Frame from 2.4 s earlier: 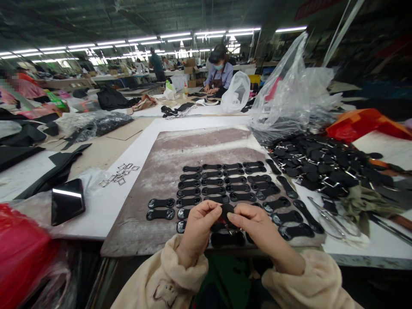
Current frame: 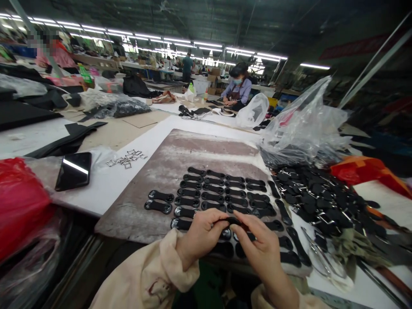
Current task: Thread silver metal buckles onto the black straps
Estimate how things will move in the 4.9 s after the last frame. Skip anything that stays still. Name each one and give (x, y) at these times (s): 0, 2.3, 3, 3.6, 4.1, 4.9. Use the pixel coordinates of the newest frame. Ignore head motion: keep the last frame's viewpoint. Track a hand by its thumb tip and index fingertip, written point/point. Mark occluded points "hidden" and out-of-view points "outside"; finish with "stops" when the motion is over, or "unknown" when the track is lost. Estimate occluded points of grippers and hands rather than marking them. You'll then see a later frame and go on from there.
black strap: (161, 196) (161, 196) (161, 196) (161, 196) (162, 199) (145, 202)
silver metal buckle: hidden hidden hidden (77, 182) (89, 184) (108, 186)
left hand: (228, 221)/(235, 223) (76, 177)/(75, 175) (52, 184)/(53, 183) (69, 180)/(72, 176) (83, 183)/(74, 179) (113, 184)/(115, 178)

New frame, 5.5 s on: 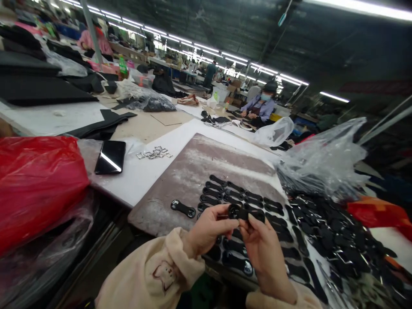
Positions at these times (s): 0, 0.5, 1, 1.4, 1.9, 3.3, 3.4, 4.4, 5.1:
black strap: (245, 214) (258, 227) (262, 238) (258, 238) (255, 233) (257, 227) (257, 227) (257, 229) (265, 237)
silver metal buckle: hidden hidden hidden hidden hidden (254, 224) (253, 224) (255, 229) (263, 236)
left hand: (240, 224)/(242, 212) (261, 234)/(259, 227) (264, 240)/(262, 225) (266, 243)/(261, 236) (262, 234)/(258, 229) (252, 223)/(256, 217) (249, 219)/(256, 217) (252, 230)/(254, 220) (264, 240)/(262, 225)
right hand: (249, 216)/(251, 214) (261, 231)/(260, 232) (264, 238)/(262, 241) (261, 242)/(261, 246) (256, 238)/(250, 229) (263, 237)/(256, 228) (263, 237)/(257, 228) (263, 239)/(258, 232) (264, 240)/(262, 231)

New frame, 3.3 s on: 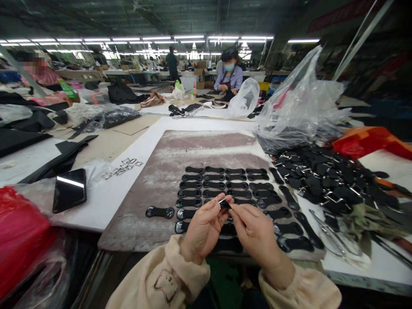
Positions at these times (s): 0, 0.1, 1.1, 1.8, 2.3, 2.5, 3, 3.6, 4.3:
black strap: (225, 205) (225, 205) (226, 208) (233, 213) (234, 219) (232, 223) (224, 213) (237, 215) (231, 209)
silver metal buckle: (222, 203) (221, 204) (224, 208) (232, 212) (238, 220) (236, 224) (227, 213) hidden hidden
left hand: (219, 203)/(224, 195) (216, 200)/(223, 195) (221, 210)/(222, 198) (232, 216)/(230, 201) (234, 224)/(236, 212) (234, 224)/(234, 212) (227, 211)/(221, 206) (237, 223)/(232, 212) (233, 215)/(228, 206)
right hand: (234, 213)/(226, 206) (234, 213)/(227, 206) (236, 215)/(228, 209) (235, 216)/(231, 207) (242, 231)/(235, 200) (241, 234)/(233, 199) (234, 230)/(243, 188) (237, 221)/(258, 185) (239, 217)/(238, 199)

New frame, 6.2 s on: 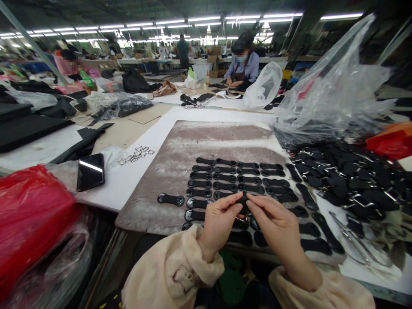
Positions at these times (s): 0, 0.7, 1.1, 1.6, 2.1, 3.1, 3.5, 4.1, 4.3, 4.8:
black strap: (243, 204) (252, 203) (252, 205) (248, 206) (247, 209) (245, 207) (244, 208) (243, 206) (250, 208) (247, 211)
left hand: (244, 205)/(243, 193) (254, 211)/(250, 196) (249, 207)/(252, 205) (251, 212)/(252, 213) (249, 212)/(249, 216) (242, 205)/(240, 206) (239, 202)/(235, 206) (239, 207)/(237, 209) (244, 211)/(243, 206) (248, 216)/(245, 226)
right hand: (252, 204)/(246, 197) (259, 198)/(256, 196) (258, 199)/(256, 199) (257, 205)/(253, 205) (251, 208)/(247, 203) (251, 206)/(248, 212) (243, 211)/(249, 223) (247, 207)/(246, 214) (256, 207)/(255, 218) (248, 211)/(245, 213)

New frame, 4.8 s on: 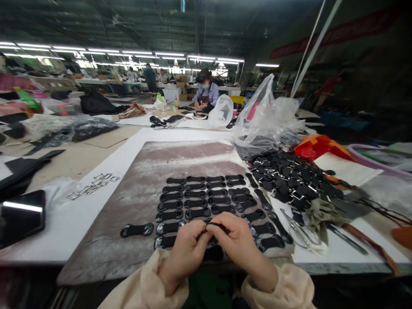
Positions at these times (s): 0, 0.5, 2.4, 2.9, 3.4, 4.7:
left hand: (212, 230)/(211, 240) (210, 228)/(210, 237) (210, 236)/(210, 238) (173, 207)/(175, 197) (36, 218)/(36, 216) (42, 225)/(42, 220)
right hand: (211, 225)/(208, 228) (218, 217)/(212, 213) unknown

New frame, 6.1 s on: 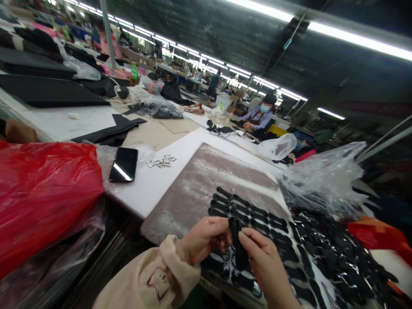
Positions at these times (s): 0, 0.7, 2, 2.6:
black strap: (238, 241) (258, 244) (262, 252) (263, 249)
left hand: (229, 221)/(234, 235) (265, 252)/(267, 254) (259, 245)/(262, 230) (276, 260)/(270, 230)
right hand: (238, 236)/(234, 240) (262, 257)/(256, 264) (270, 261)/(263, 255) (269, 258)/(261, 253)

